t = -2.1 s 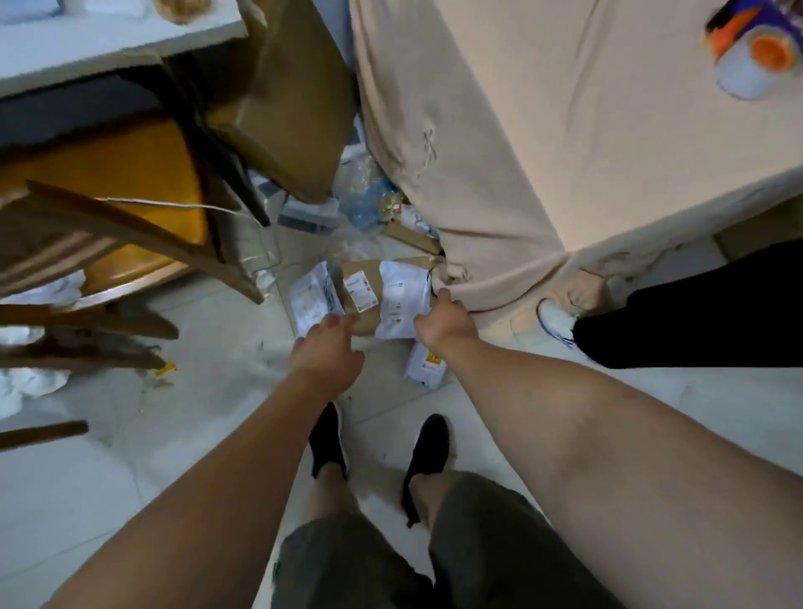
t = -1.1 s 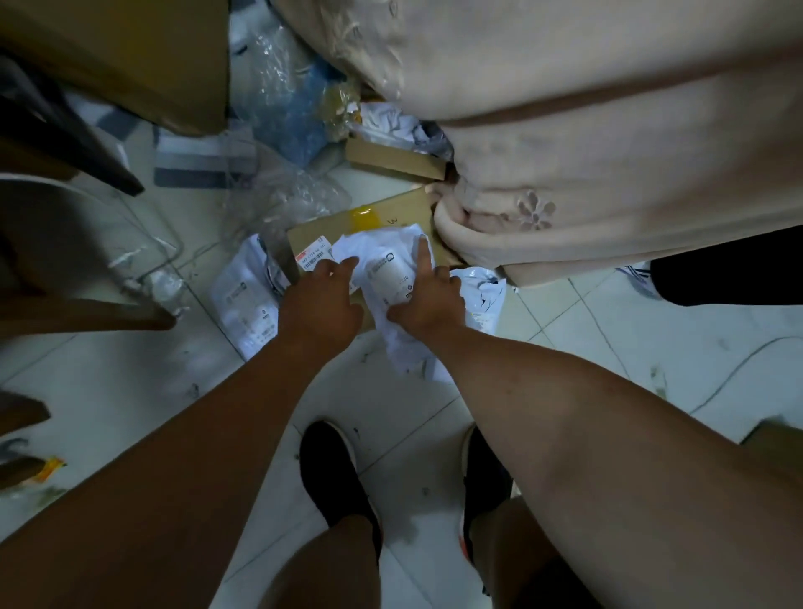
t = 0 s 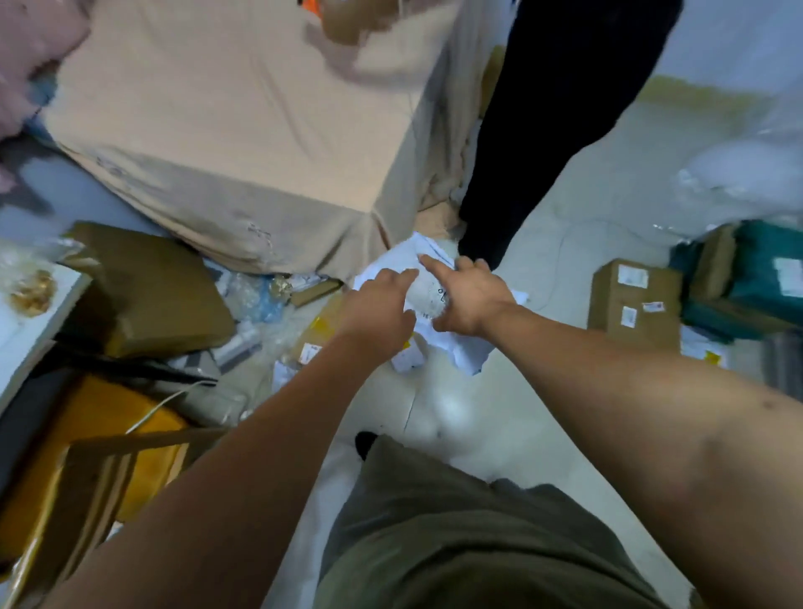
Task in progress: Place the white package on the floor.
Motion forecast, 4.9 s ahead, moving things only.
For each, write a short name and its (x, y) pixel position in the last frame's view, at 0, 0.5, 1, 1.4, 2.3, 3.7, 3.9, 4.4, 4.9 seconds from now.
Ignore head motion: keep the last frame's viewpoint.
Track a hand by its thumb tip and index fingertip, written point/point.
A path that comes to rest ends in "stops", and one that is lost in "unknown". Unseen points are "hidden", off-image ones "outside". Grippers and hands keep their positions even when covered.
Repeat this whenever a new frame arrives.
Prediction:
white plastic mailer with white label: (427, 299) (802, 330) outside outside (718, 342) (724, 357) stops
left hand: (409, 309)/(411, 266) (744, 322)/(763, 282) outside outside (726, 331)/(718, 328) (762, 218)/(741, 195) (714, 261)/(678, 242) (561, 390)/(523, 375) (440, 372)/(409, 362)
right hand: (433, 321)/(425, 254) (745, 348)/(788, 276) outside outside (701, 351)/(730, 342) (800, 223)/(776, 208) (766, 247)/(730, 231) (612, 312)/(578, 294) (485, 305)/(464, 291)

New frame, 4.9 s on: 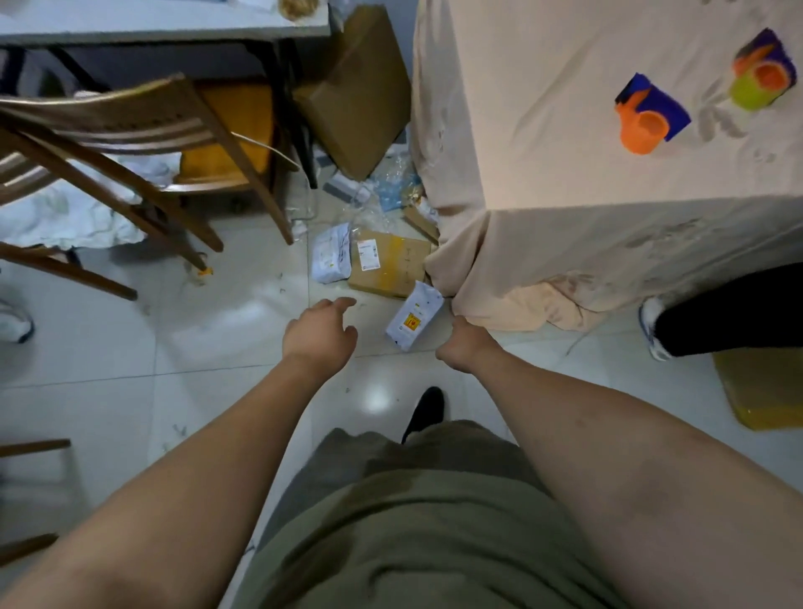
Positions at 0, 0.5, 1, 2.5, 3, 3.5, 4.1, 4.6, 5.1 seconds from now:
white mailer with yellow sticker: (414, 315) (414, 315) (416, 308) (380, 208) (451, 279) (542, 560) outside outside outside
left hand: (350, 326)/(350, 298) (361, 277)/(367, 261) (370, 313)/(374, 297) (333, 213)/(342, 178) (375, 246)/(394, 220) (491, 454)/(501, 441) outside outside outside
right hand: (438, 348)/(447, 326) (405, 292)/(437, 274) (389, 307)/(426, 304) (347, 230)/(381, 177) (399, 285)/(468, 249) (480, 509)/(587, 549) outside outside outside

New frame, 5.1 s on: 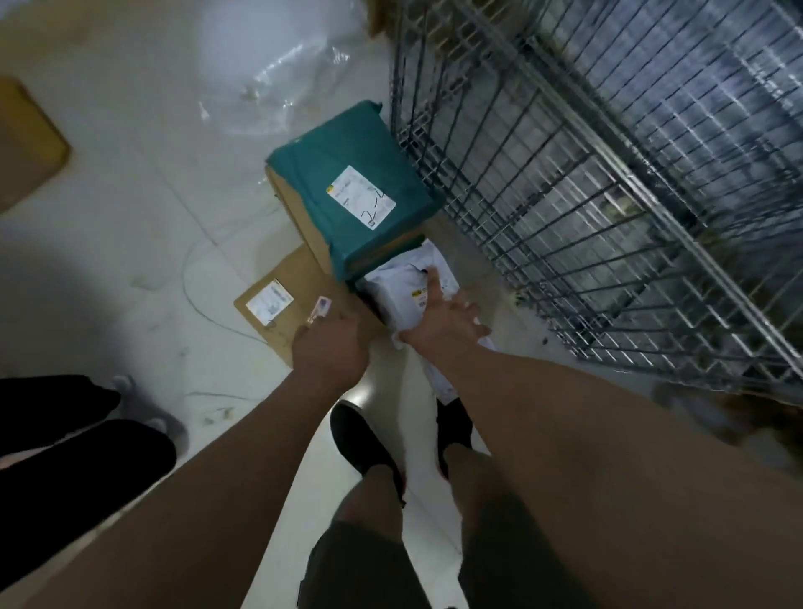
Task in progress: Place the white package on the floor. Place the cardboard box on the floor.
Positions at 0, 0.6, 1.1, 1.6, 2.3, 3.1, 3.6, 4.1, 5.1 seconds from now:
white mailer with yellow sticker: (418, 295) (391, 297) (388, 297) (409, 317) stops
left hand: (356, 339)/(353, 322) (367, 320)/(357, 320) (344, 336)/(337, 322) (237, 369)/(223, 350) outside unknown
right hand: (392, 336)/(435, 266) (366, 318)/(393, 272) (359, 324)/(379, 275) (259, 367)/(252, 317) outside outside outside outside outside

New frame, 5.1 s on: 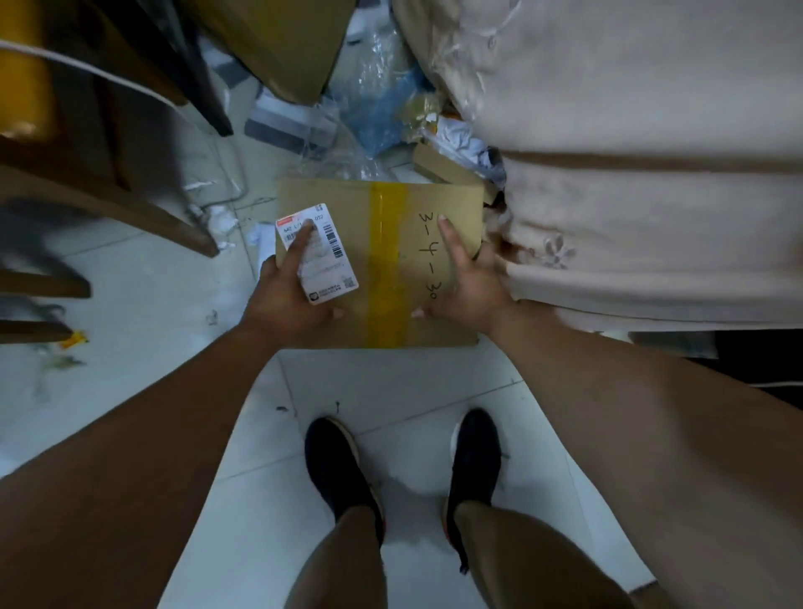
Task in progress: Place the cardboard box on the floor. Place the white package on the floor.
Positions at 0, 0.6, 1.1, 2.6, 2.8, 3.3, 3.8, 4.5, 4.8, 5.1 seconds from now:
cardboard box with yellow tape: (381, 264) hidden hidden hidden hidden outside outside outside stops

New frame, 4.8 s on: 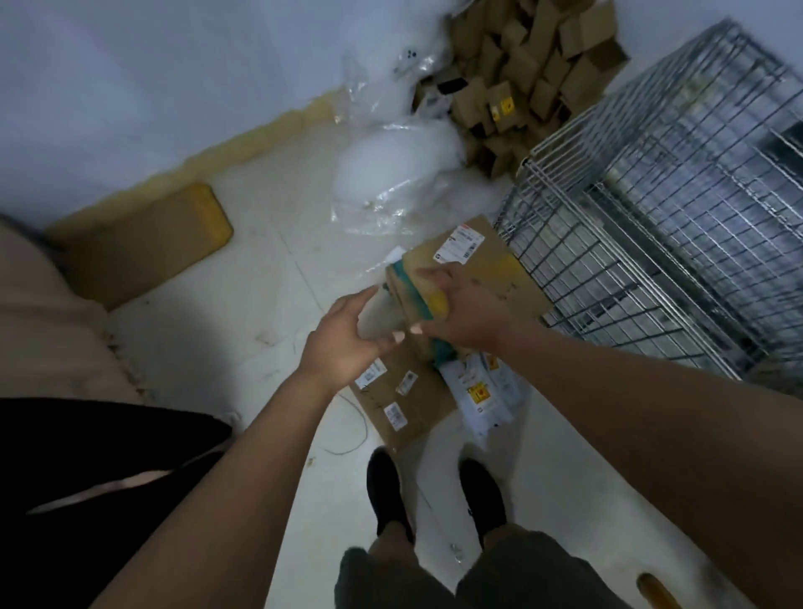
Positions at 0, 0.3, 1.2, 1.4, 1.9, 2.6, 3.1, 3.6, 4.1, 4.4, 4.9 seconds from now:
left hand: (401, 334)/(377, 283) (304, 471)/(250, 420) unknown
right hand: (412, 329)/(418, 273) (352, 444)/(321, 373) outside outside outside outside outside outside outside outside unknown

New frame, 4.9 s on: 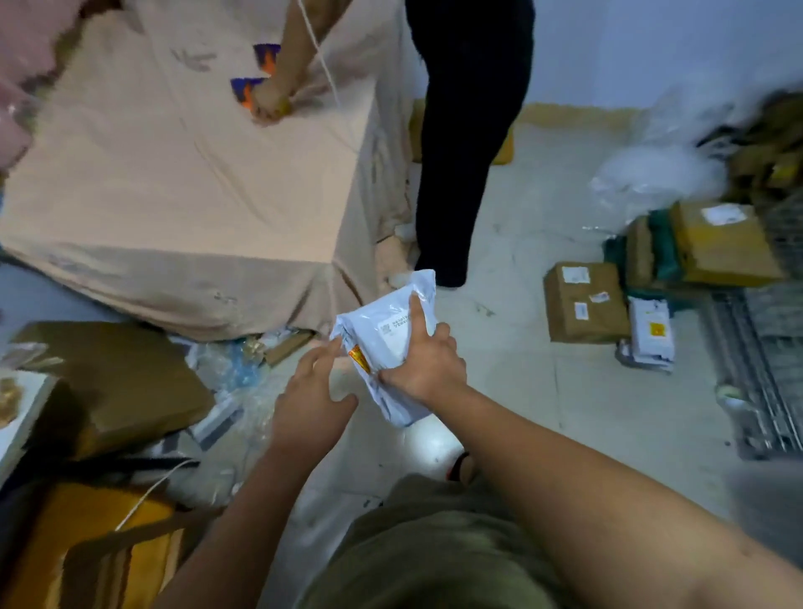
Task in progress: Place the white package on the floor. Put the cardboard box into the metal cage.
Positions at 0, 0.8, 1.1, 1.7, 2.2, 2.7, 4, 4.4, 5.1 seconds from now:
puffy white plastic mailer: (390, 345) (729, 338) (752, 341) (693, 319) (660, 322) (684, 310) (682, 318) stops
left hand: (350, 397)/(338, 338) (713, 315)/(731, 271) (757, 281)/(769, 249) (698, 255)/(700, 244) (689, 271)/(693, 246) (708, 258)/(717, 235) outside outside (733, 237)/(719, 203)
right hand: (368, 368)/(417, 294) (721, 336)/outside (758, 335)/outside (698, 306)/(738, 297) (663, 310)/(691, 298) (704, 292)/(732, 287) outside outside (786, 213)/(773, 228)

